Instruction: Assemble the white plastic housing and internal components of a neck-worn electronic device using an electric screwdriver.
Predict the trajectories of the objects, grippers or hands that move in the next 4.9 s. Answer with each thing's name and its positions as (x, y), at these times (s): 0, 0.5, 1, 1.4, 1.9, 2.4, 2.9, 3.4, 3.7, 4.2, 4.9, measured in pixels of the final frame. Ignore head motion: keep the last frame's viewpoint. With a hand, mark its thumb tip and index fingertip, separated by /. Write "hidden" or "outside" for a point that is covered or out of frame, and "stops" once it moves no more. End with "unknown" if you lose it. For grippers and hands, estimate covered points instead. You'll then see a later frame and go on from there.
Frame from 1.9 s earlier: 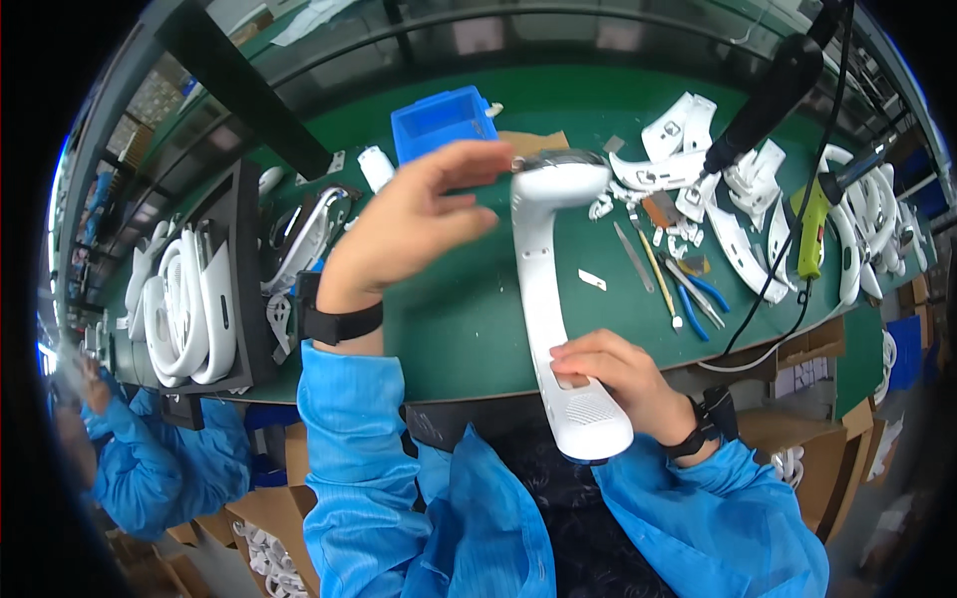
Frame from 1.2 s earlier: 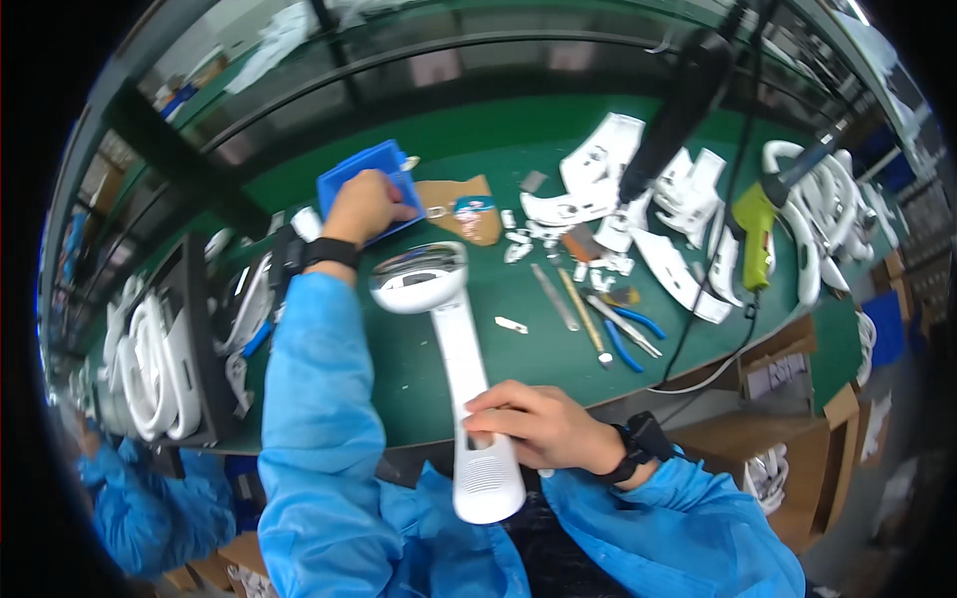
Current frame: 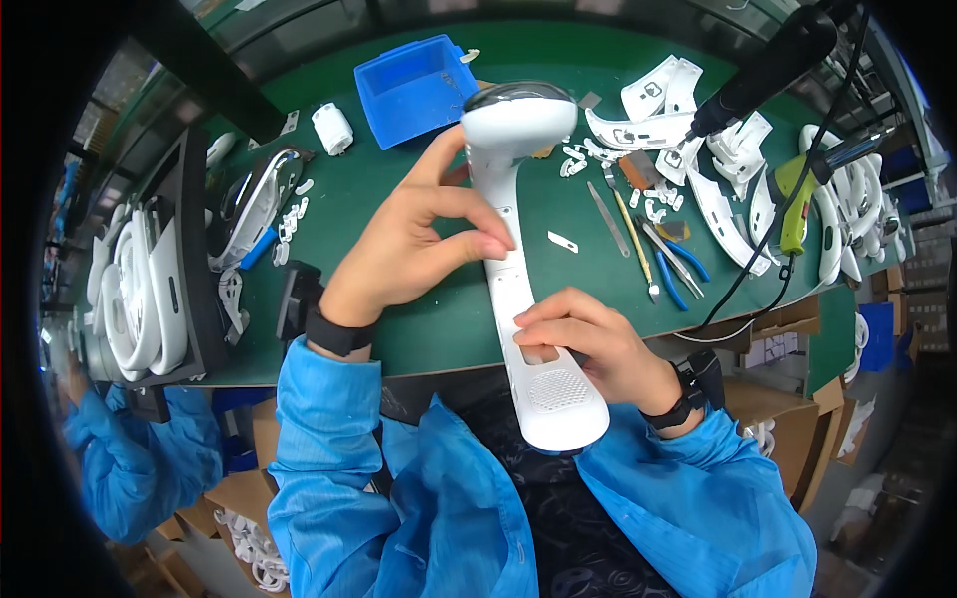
white U-shaped neck fan: (508, 277) (505, 281) (495, 281) (492, 289) (492, 296) (485, 302) (484, 310) (485, 317) (495, 305) (493, 275) (498, 268)
black electric screwdriver: (770, 67) (770, 67) (737, 63) (632, 204) (525, 255) (558, 267) (527, 290) (517, 295) (547, 241) (586, 199) (683, 181)
left hand: (500, 247)/(500, 234) (506, 226)/(510, 193) (508, 211)/(513, 191) (514, 210)/(513, 195) (519, 207)/(517, 188) (518, 201)/(512, 182) (517, 200)/(512, 181) (518, 203)/(519, 181) (521, 201)/(520, 184) (517, 198)/(522, 183) (527, 239)/(517, 213)
right hand: (536, 362)/(522, 337) (877, 201)/(869, 183) (826, 47)/(729, 7) (852, 307)/(582, 87) (679, 405)/(464, 158) (670, 396)/(503, 209) (569, 436)/(491, 249) (537, 460)/(469, 262) (675, 333)/(500, 181) (747, 260)/(535, 169) (877, 327)/(645, 21)

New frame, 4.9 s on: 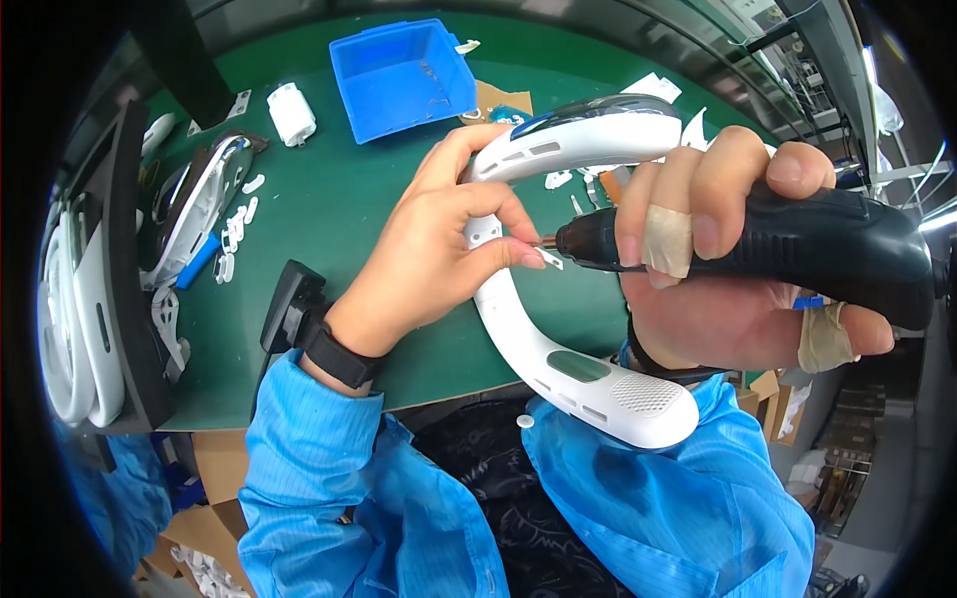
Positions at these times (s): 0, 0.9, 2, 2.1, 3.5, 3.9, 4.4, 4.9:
white U-shaped neck fan: (496, 292) (495, 293) (495, 301) (494, 300) (478, 222) (630, 194) (792, 315) (720, 504)
black electric screwdriver: (755, 242) (694, 294) (671, 304) (669, 298) (848, 192) stops
left hand: (526, 259)/(521, 231) (471, 216)/(530, 201) (490, 207)/(534, 191) (488, 206)/(531, 190) (271, 264)/(252, 294) (387, 419)/(324, 378) (471, 314)/(474, 283) (446, 345)/(519, 288)
right hand: (878, 364)/(820, 135) (769, 389)/(657, 243) (740, 399)/(619, 268) (742, 389)/(618, 261) (769, 326)/(765, 292) (637, 418)/(567, 340) (742, 435)/(777, 359) (699, 547)/(706, 531)

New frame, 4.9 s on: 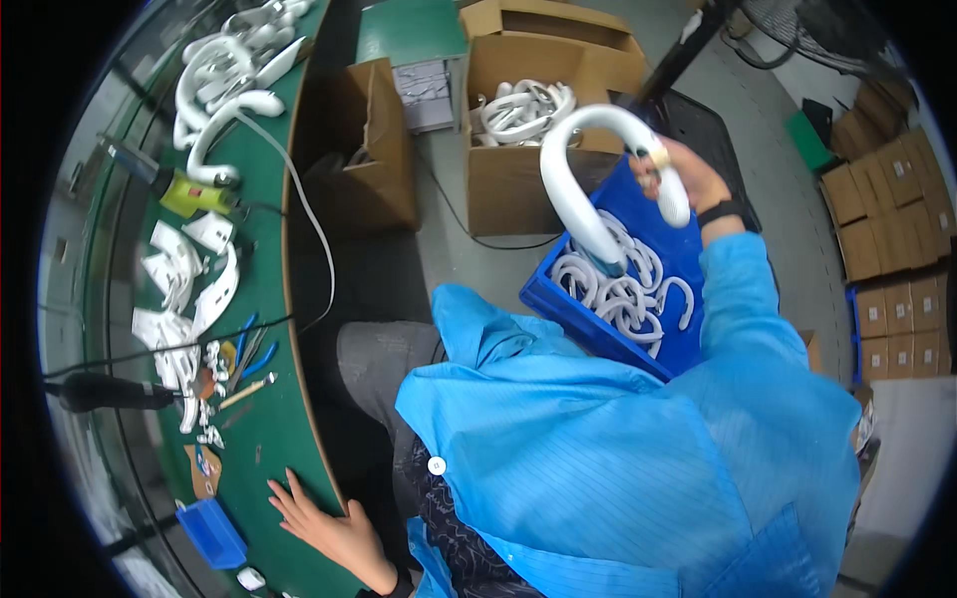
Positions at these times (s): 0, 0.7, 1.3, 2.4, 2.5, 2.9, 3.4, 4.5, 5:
white U-shaped neck fan: (576, 127) (290, 341) (199, 396) outside outside outside outside outside outside
left hand: (343, 513)/(287, 476) (352, 418)/(312, 389) (300, 479)/(269, 445) (279, 576)/(248, 546) (278, 576)/(250, 549) outside/(262, 576) outside/(265, 589) outside/(262, 588) outside/(269, 586)
right hand: (641, 161)/(621, 144) (419, 289)/(350, 245) (316, 309)/(275, 247) (302, 541)/(251, 506) (302, 544)/(252, 509) (310, 561)/(265, 540) (307, 563)/(274, 550) (311, 567)/(268, 550) (322, 568)/(272, 553)

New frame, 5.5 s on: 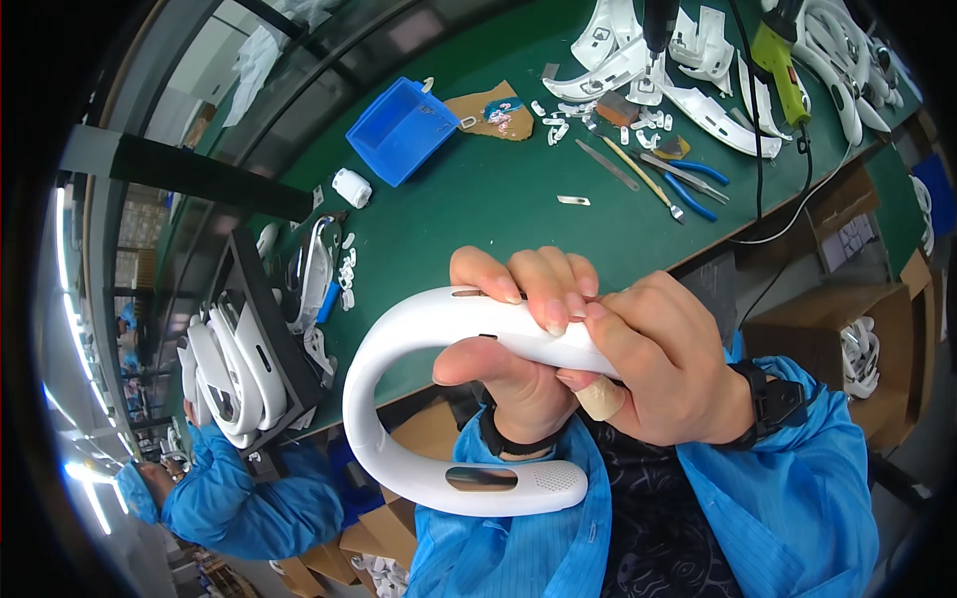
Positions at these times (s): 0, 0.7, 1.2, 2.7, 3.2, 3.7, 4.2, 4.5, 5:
white U-shaped neck fan: (363, 381) (373, 347) (375, 349) (383, 269) (445, 236) (517, 247) (520, 253) stops
black electric screwdriver: (659, 24) (659, 24) (659, 24) (659, 24) (659, 24) outside (519, 45) (509, 120) (441, 192)
left hand: (410, 390)/(507, 296) (417, 365)/(492, 291) (437, 316)/(515, 269) (505, 306)/(392, 216) (415, 146)/(405, 159) (495, 149)/(487, 152) (498, 148)/(484, 137) (489, 141)/(485, 139) (492, 142)/(484, 136)
right hand: (572, 367)/(590, 320) (553, 368)/(573, 313) (571, 347)/(587, 294) (585, 297)/(592, 271) (695, 222)/(678, 211) outside outside/(405, 6) outside/(416, 83) (572, 200)/(455, 169)

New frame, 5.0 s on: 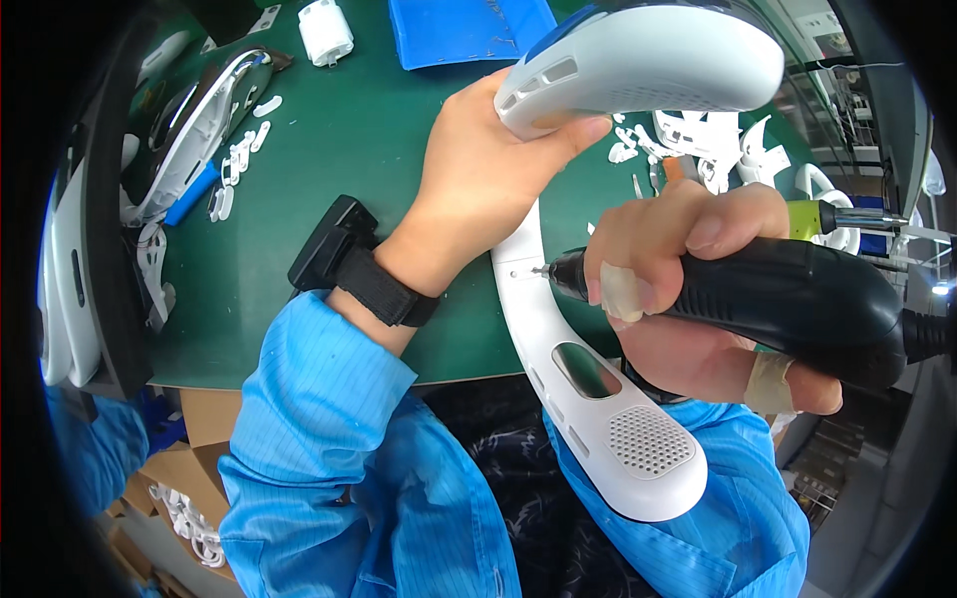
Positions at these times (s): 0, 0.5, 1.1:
black electric screwdriver: (748, 292) (726, 313) (809, 242)
right hand: (832, 436)/(716, 222) (804, 451)/(696, 265) (915, 363)/(871, 177)

